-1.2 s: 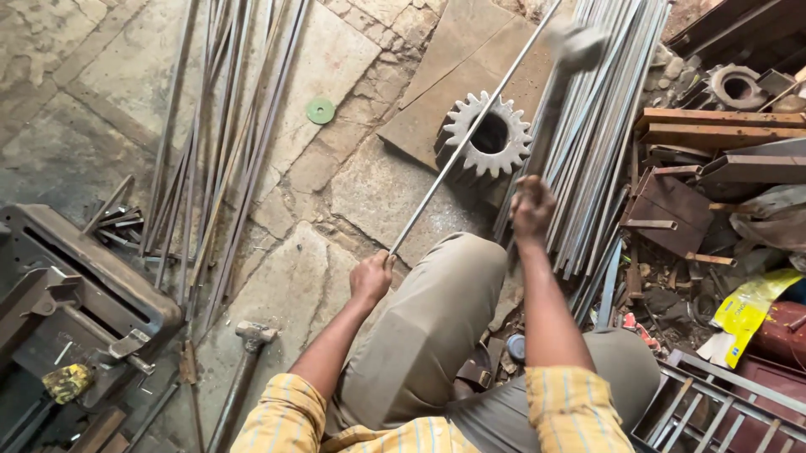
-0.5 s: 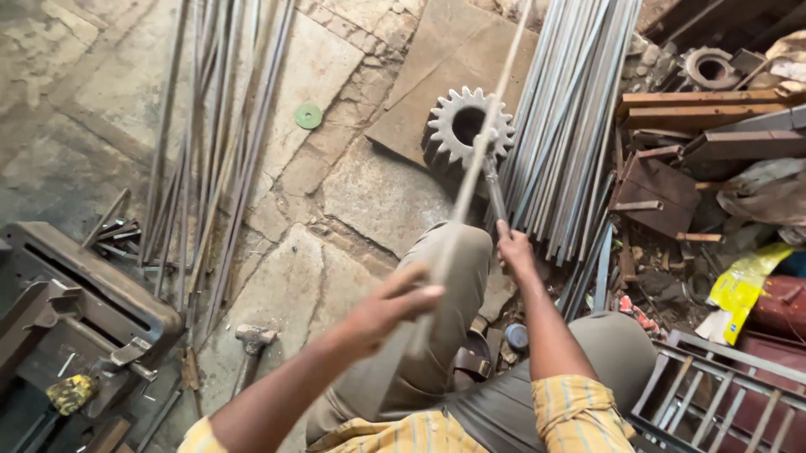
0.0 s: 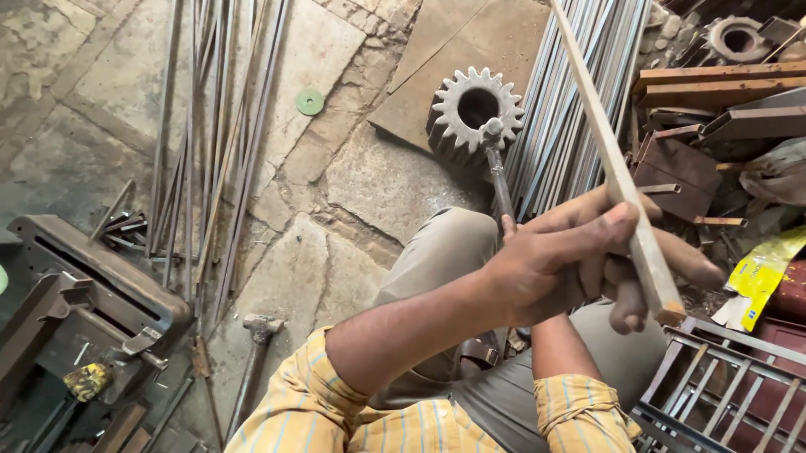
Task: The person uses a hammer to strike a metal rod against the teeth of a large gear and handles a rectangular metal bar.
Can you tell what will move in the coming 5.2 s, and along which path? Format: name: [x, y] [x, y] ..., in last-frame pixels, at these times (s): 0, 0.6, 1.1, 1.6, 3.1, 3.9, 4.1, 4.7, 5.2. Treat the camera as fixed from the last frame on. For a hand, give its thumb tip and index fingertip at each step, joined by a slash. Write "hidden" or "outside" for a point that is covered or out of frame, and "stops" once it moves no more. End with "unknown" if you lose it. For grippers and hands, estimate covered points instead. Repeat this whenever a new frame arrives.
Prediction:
long square metal rod: [608, 145] [606, 137] [587, 128] [454, 99] [408, 184] [604, 180] [604, 172] [546, 162] [453, 105]
left hand: [611, 205]/[637, 223] [608, 182]/[645, 213] [594, 178]/[617, 228] [394, 205]/[395, 210] [373, 261]/[372, 274] [572, 135]/[605, 157] [570, 126]/[605, 164] [518, 118]/[561, 140] [392, 208]/[388, 209]
right hand: [501, 218]/[502, 237] [500, 222]/[497, 234] [501, 222]/[497, 241] [513, 205]/[504, 229] [501, 209]/[503, 231] [543, 218]/[546, 209] [541, 220]/[542, 208] [516, 234]/[536, 226] [509, 208]/[501, 232]

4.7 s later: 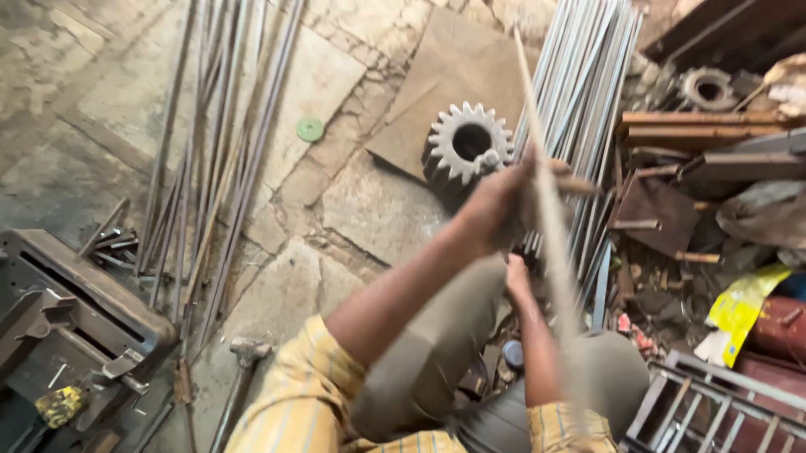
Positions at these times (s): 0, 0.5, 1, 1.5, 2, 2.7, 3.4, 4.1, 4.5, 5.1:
long square metal rod: [547, 195] [456, 134] [413, 182] [392, 216] [402, 205] [515, 184] [623, 189] [424, 184] [441, 150] [447, 171]
metal-handled hammer: [496, 191] [499, 203] [524, 131] [521, 114] [501, 181] [488, 189] [494, 202] [500, 200] [509, 140] [502, 203]
left hand: [522, 153]/[561, 176] [391, 230]/[388, 230] [323, 306]/[319, 304] [299, 352]/[295, 349] [312, 335]/[307, 331] [488, 263]/[519, 233] [644, 300]/[663, 340] [357, 298]/[356, 316] [355, 286]/[350, 293] [395, 288]/[393, 300]
right hand: [511, 261]/[531, 253] [506, 235]/[497, 258] [513, 191]/[501, 199] [520, 173]/[506, 190] [506, 216]/[499, 244] [501, 233]/[499, 261] [502, 233]/[499, 262] [515, 227]/[501, 254] [503, 192]/[494, 207] [504, 234]/[498, 263]

